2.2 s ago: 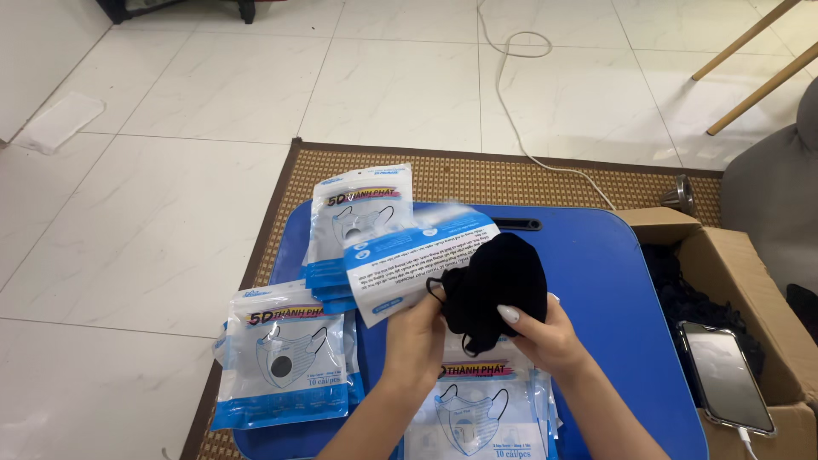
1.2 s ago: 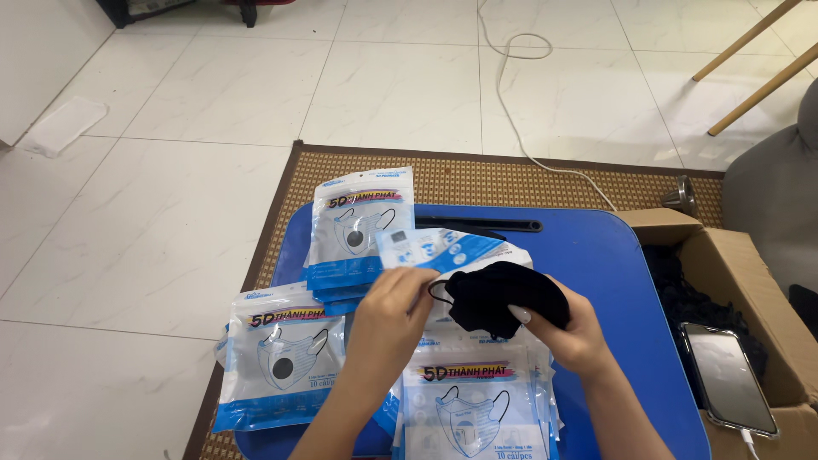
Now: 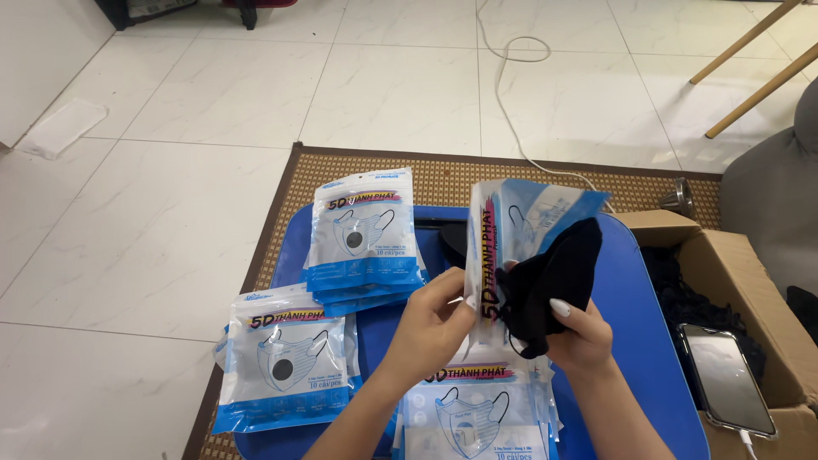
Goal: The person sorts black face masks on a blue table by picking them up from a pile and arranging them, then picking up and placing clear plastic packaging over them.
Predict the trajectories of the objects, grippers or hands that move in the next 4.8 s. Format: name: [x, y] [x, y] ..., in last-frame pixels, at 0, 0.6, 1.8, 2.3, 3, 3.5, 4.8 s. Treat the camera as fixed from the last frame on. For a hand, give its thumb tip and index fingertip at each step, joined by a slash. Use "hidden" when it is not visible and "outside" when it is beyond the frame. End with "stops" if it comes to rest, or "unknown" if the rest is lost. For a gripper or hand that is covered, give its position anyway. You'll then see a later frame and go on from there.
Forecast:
blue and white plastic mask bag: [524, 236] [500, 256] [438, 214] [472, 207] [529, 249] [528, 268] [441, 226]
stack of black face masks: [552, 286] [547, 295] [515, 277] [542, 273] hidden hidden hidden
left hand: [476, 300]/[498, 286] [482, 313]/[493, 287] [468, 257]/[464, 243] [496, 265]/[507, 263] [567, 335]/[569, 334] [495, 293]/[494, 266] [277, 341]/[296, 322]
right hand: [553, 301]/[523, 262] [552, 313]/[539, 284] [527, 292]/[524, 250] [543, 280]/[545, 251] [556, 296]/[536, 272] [539, 299]/[528, 267] [481, 230]/[478, 254]

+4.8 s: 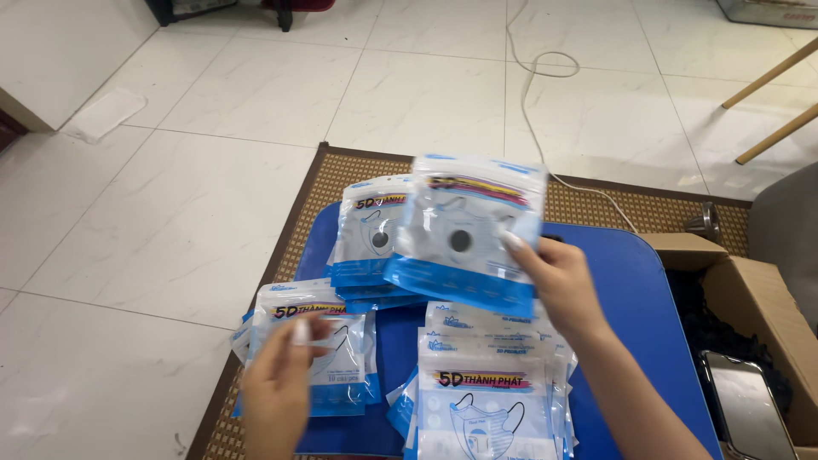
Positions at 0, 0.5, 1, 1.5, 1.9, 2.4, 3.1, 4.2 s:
blue and white plastic mask bag: [470, 234] [388, 231] stops
stack of black face masks: hidden [487, 259] [487, 259] [487, 259] [517, 232] [496, 345] [487, 353] [478, 350]
left hand: [303, 334]/[321, 317] [269, 332]/[285, 314] [322, 340]/[332, 316] [432, 368]/[432, 342] [439, 352]/[443, 325] [471, 329]/[472, 319] [475, 335]/[469, 328] [466, 339]/[461, 331]
right hand: [508, 241]/[503, 265] [419, 228]/[447, 256] [474, 249]/[475, 240] [531, 286]/[527, 235] [550, 248]/[530, 225] [713, 256]/[709, 243] [643, 320]/[643, 303] [652, 290]/[675, 306]

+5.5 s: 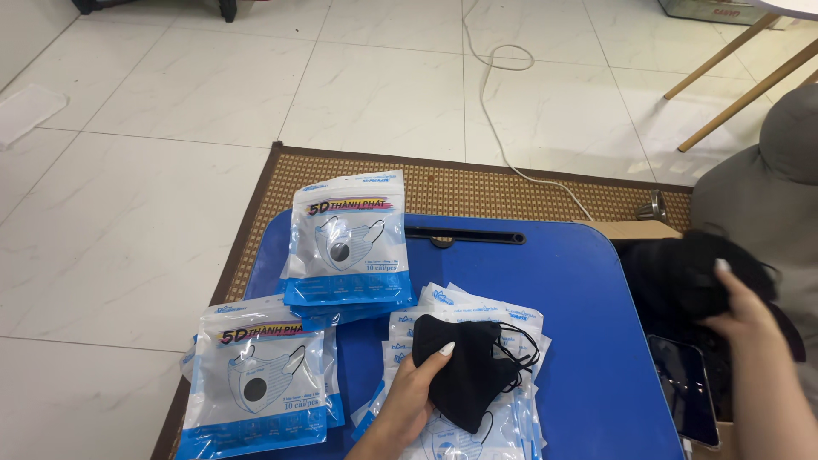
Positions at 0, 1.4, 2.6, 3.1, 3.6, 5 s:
stack of black face masks: [464, 367] [459, 368] [463, 364] [464, 317] [464, 299] [468, 305]
large pile of black face masks: [703, 275] hidden [569, 284] [549, 281] stops
left hand: [449, 345]/[443, 337] [444, 344]/[433, 338] [450, 341]/[440, 337] [450, 301]/[458, 285] [450, 291]/[454, 271] [454, 293]/[455, 278]
right hand: [715, 263]/[702, 264] [618, 274]/[649, 280] [589, 265]/[582, 262] [630, 251]/[645, 272] [516, 285]/[522, 254] [648, 239]/[645, 230]

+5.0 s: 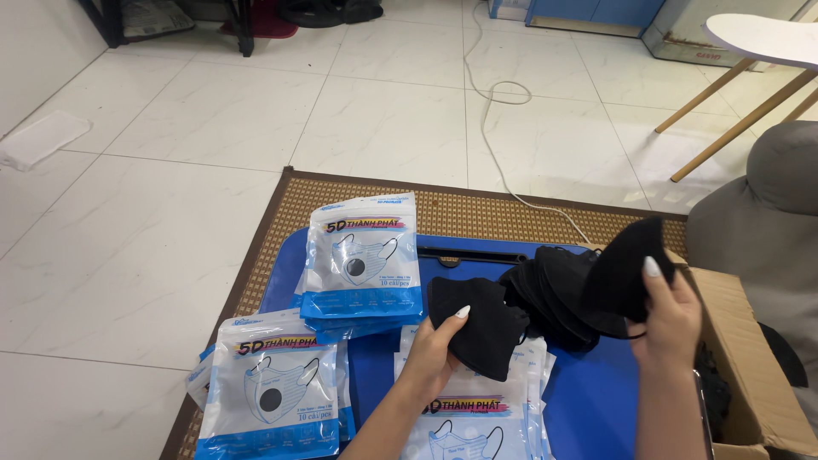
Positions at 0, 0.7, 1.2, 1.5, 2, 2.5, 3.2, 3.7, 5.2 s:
single black face mask: [626, 271] [491, 331] hidden hidden hidden hidden hidden hidden hidden
single black face mask: hidden hidden hidden [570, 279] [622, 281] [524, 344] [513, 353] hidden hidden
left hand: [465, 312]/[464, 298] [478, 319]/[482, 312] [469, 315]/[470, 302] [468, 315]/[469, 300] [469, 314]/[470, 302] [466, 310]/[469, 301] [461, 304]/[482, 313] [473, 312]/[475, 301] [469, 311]/[471, 301]
right hand: [647, 262]/[644, 253] [510, 308]/[508, 290] [564, 296]/[573, 274] [556, 306]/[565, 276] [682, 265]/[663, 284] [556, 328]/[552, 324] [492, 322]/[471, 317] [515, 254]/[509, 230] [600, 298]/[598, 280]

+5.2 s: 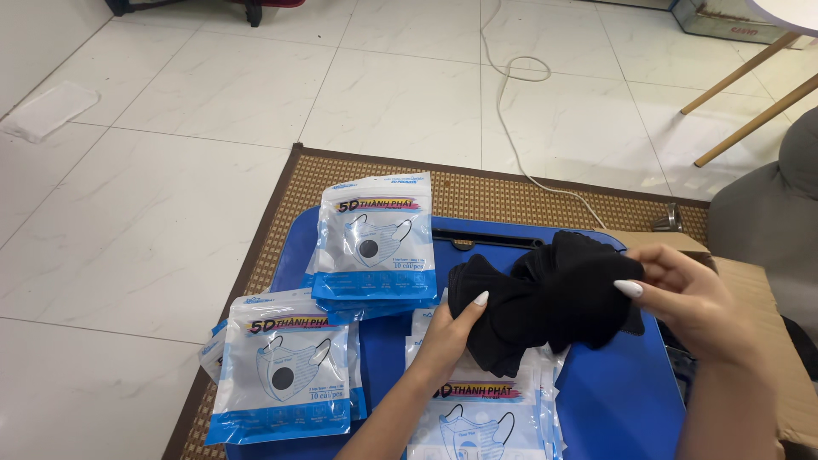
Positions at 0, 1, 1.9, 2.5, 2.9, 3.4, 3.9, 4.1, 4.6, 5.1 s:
stack of black face masks: [496, 313] [500, 313] [501, 314] [486, 304] [482, 300] [499, 314] [494, 310] stops
single black face mask: hidden [587, 266] [639, 287] [537, 335] [515, 311] [508, 312] hidden hidden hidden hidden
single black face mask: hidden hidden hidden hidden hidden hidden hidden [583, 271] [663, 247] [591, 270]
left hand: [485, 295]/[485, 284] [485, 294]/[481, 283] [486, 295]/[482, 280] [482, 289]/[487, 279] [476, 286]/[474, 275] [472, 283]/[483, 280] [483, 293]/[483, 279] stops
right hand: [623, 285]/[622, 267] [573, 304]/[590, 261] [637, 281]/[637, 297] [541, 289]/[526, 289] [541, 282]/[544, 259] [502, 266]/[495, 258] [572, 276]/[581, 247] [564, 312]/[573, 258] [709, 253]/[701, 265] [626, 269]/[625, 262]

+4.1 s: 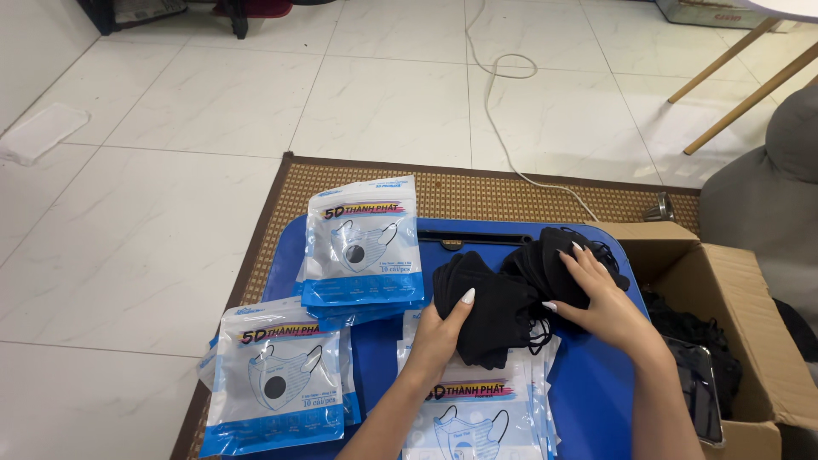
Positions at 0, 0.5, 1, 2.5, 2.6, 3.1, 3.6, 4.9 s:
single black face mask: [571, 264] [647, 237] [577, 264] hidden hidden hidden hidden hidden
single black face mask: hidden hidden hidden [573, 261] [585, 266] [560, 285] [500, 311] hidden
left hand: [472, 293]/[472, 280] [471, 293]/[472, 281] [470, 291]/[469, 279] [473, 293]/[477, 285] [472, 294]/[480, 288] [473, 293]/[477, 286] [474, 291]/[483, 293] [476, 297]/[484, 293]
right hand: [554, 307]/[561, 252] [691, 241]/[684, 253] [611, 261]/[610, 254] [590, 298]/[579, 279] [624, 272]/[623, 260] [604, 267]/[608, 251] [488, 263]/[484, 259] [579, 319]/[579, 271]

